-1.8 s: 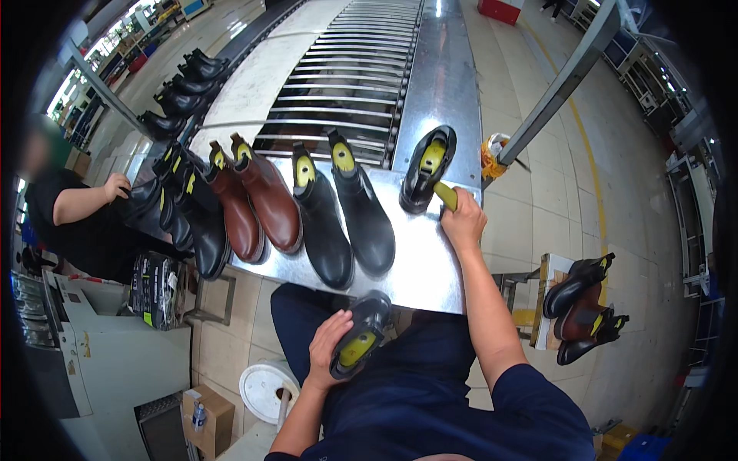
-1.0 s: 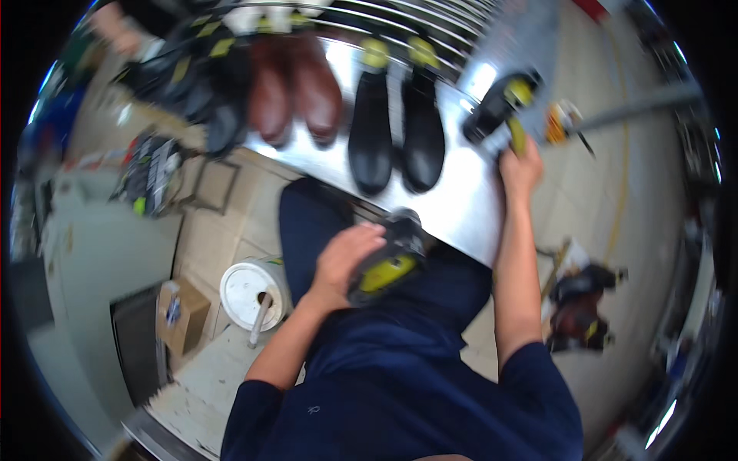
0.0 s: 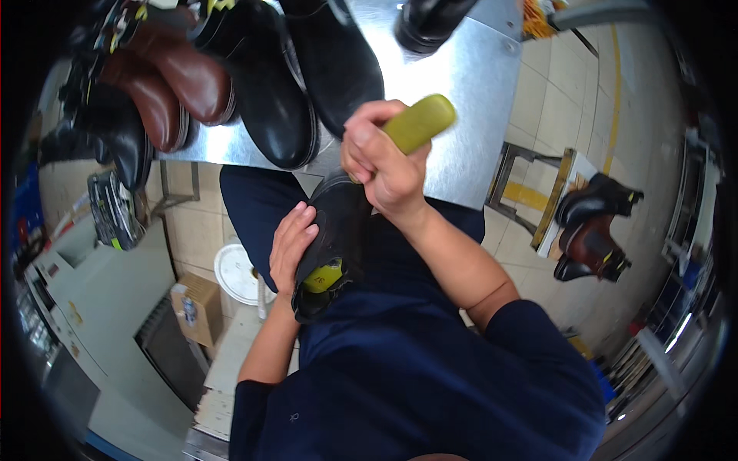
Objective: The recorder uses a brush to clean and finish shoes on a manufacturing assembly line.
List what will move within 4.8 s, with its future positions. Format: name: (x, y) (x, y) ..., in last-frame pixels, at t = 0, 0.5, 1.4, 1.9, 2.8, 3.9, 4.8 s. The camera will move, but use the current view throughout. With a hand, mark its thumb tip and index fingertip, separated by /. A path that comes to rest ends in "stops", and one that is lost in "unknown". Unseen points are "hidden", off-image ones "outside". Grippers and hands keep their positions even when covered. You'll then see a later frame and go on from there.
black ankle boot: (332, 245) (323, 234) (384, 189) (387, 192) (508, 198) (464, 202) (449, 193)
yellow-green stick tool: (404, 135) (418, 139) (514, 129) (510, 189) (582, 253) (571, 193) (498, 58)
left hand: (340, 255)/(310, 225) (338, 255)/(305, 218) (376, 178)/(364, 156) (383, 182)/(375, 163) (499, 235)/(539, 187) (436, 243)/(475, 230) (449, 240)/(484, 228)
right hand: (360, 122)/(354, 124) (415, 99)/(394, 118) (507, 91)/(486, 101) (522, 160)/(484, 155) (597, 238)/(588, 218) (568, 167)/(552, 163) (470, 34)/(461, 32)

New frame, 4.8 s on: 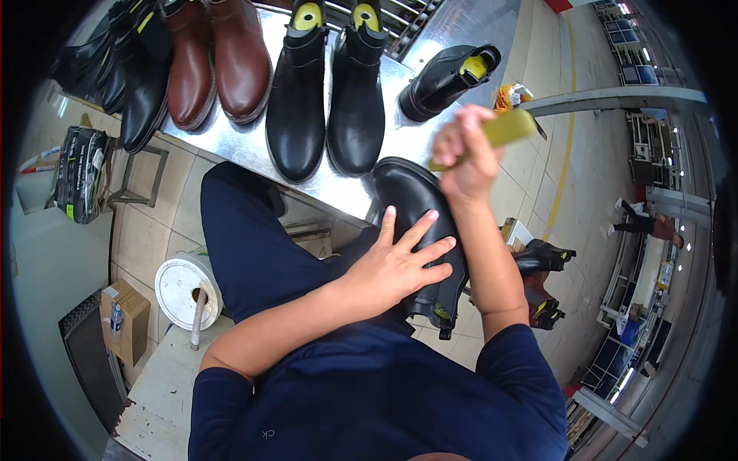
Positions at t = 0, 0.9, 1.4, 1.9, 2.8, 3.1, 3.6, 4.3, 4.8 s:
black ankle boot: (421, 236) (429, 233) (324, 243) (334, 255) (328, 266) (332, 262) (332, 257) (382, 222) (356, 210)
yellow-green stick tool: (484, 138) (479, 220) (450, 225) (434, 191) (356, 169) (377, 164) (451, 195) (491, 220) (477, 205)
left hand: (414, 275)/(446, 267) (416, 318)/(420, 238) (296, 292)/(285, 256) (311, 303)/(298, 266) (314, 298)/(304, 264) (309, 296)/(308, 268) (309, 298)/(302, 264) (359, 260)/(349, 235) (330, 256)/(314, 222)
right hand: (472, 119)/(464, 116) (476, 198)/(471, 202) (452, 200)/(441, 189) (425, 168)/(420, 164) (345, 168)/(352, 154) (358, 166)/(365, 152) (447, 173)/(440, 158) (507, 200)/(497, 184) (501, 181)/(478, 171)

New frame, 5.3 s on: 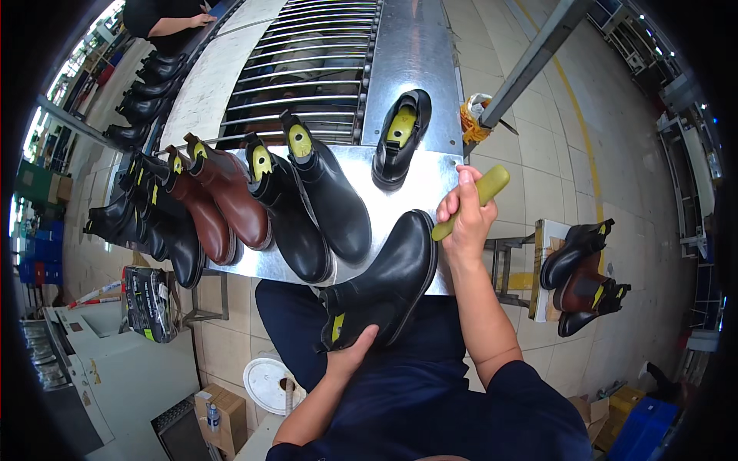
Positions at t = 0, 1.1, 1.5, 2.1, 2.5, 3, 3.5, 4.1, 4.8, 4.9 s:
black ankle boot: (386, 286) (387, 282) (422, 270) (396, 277) (410, 285) (364, 316) (364, 344) stops
yellow-green stick tool: (470, 203) (482, 259) (519, 245) (490, 201) (512, 203) (473, 221) (430, 244) stops
left hand: (376, 328)/(364, 308) (382, 317)/(371, 304) (399, 315)/(402, 270) (368, 318)/(359, 283) (368, 316)/(377, 305) (342, 355)/(336, 331) (317, 390)/(330, 361) (386, 313)/(369, 303) stops
right hand: (468, 171)/(458, 169) (483, 238)/(464, 239) (513, 220)/(509, 208) (490, 172)/(477, 179) (512, 177)/(496, 179) (459, 200)/(447, 197) (411, 229)/(401, 232) (410, 228)/(400, 234) (426, 215)/(408, 231) (428, 222)/(411, 238)

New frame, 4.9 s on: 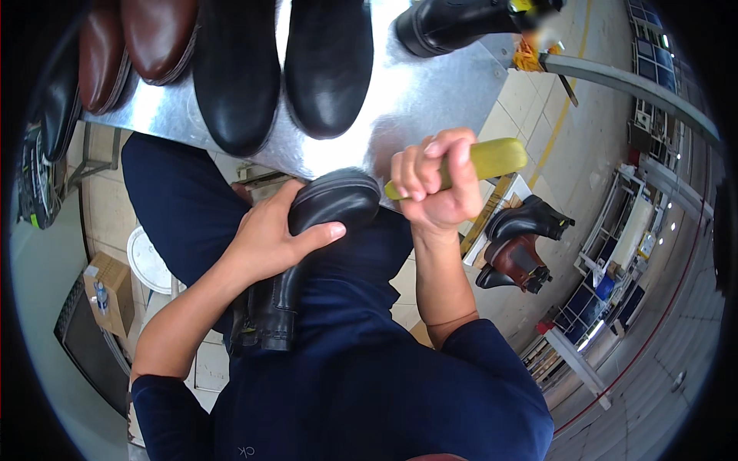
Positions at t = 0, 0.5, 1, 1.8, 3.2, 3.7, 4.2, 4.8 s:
black ankle boot: (297, 254) (292, 260) (296, 256) (305, 248) (414, 167) (426, 160) (420, 152) (417, 149)
yellow-green stick tool: (457, 168) (396, 170) (346, 112) (415, 182) (466, 236) (463, 225) (474, 218) (481, 204)
left hand: (341, 233)/(312, 194) (342, 229)/(315, 190) (338, 225)/(321, 191) (350, 228)/(319, 198) (442, 168)/(412, 99) (447, 178)/(421, 114) (439, 180)/(413, 119) (435, 181)/(409, 125)
right hand: (472, 145)/(438, 153) (348, 167)/(358, 167) (307, 144)/(314, 143) (384, 179)/(395, 162) (480, 217)/(475, 204) (468, 203)/(465, 198) (470, 198)/(468, 196) (476, 186)/(473, 183)

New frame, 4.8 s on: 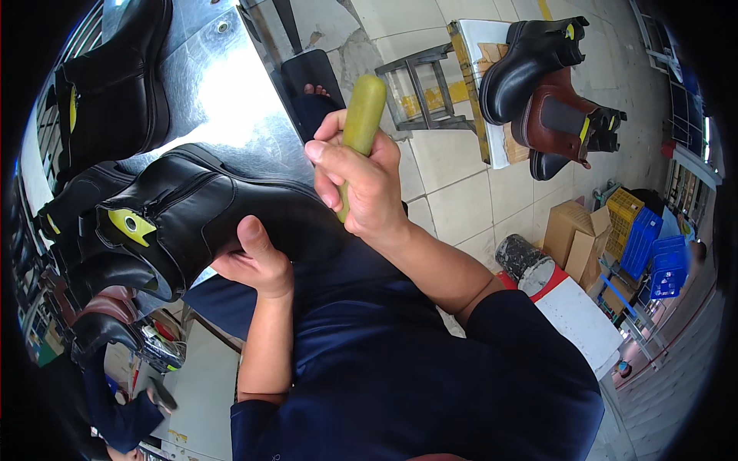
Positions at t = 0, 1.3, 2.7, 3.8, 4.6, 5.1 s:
black ankle boot: (208, 219) (243, 201) (191, 422) (273, 284) (298, 257) (276, 278)
yellow-green stick tool: (359, 146) (381, 198) (320, 233) (291, 127) (232, 147) (247, 126)
left hand: (246, 216)/(200, 196) (170, 201)/(138, 145) (270, 444)/(167, 407) (343, 321)/(222, 321) (350, 298)/(264, 266) (333, 332)/(257, 257)
right hand: (315, 146)/(322, 138) (351, 216)/(356, 173) (294, 254)/(299, 223) (251, 103)/(253, 129) (220, 92)/(212, 145) (229, 83)/(234, 116)

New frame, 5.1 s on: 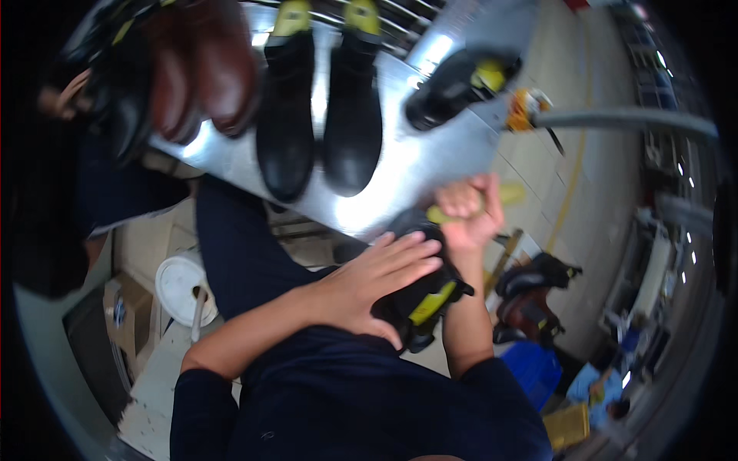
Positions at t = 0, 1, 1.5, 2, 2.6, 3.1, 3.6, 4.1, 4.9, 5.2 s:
black ankle boot: (419, 280) (215, 361) hidden hidden hidden hidden hidden hidden hidden hidden
yellow-green stick tool: (476, 202) (475, 167) (455, 171) (463, 190) (467, 185) stops
black ankle boot: (286, 109) (286, 109) (286, 109) (286, 109) (306, 98) (272, 162) (230, 204) (238, 204) stops
left hand: (399, 342)/(440, 261) (233, 368)/(176, 351) unknown
right hand: (496, 180)/(483, 193) (472, 142)/(464, 136) (454, 167)/(449, 162) (447, 172)/(445, 169) (457, 165)/(455, 160) stops

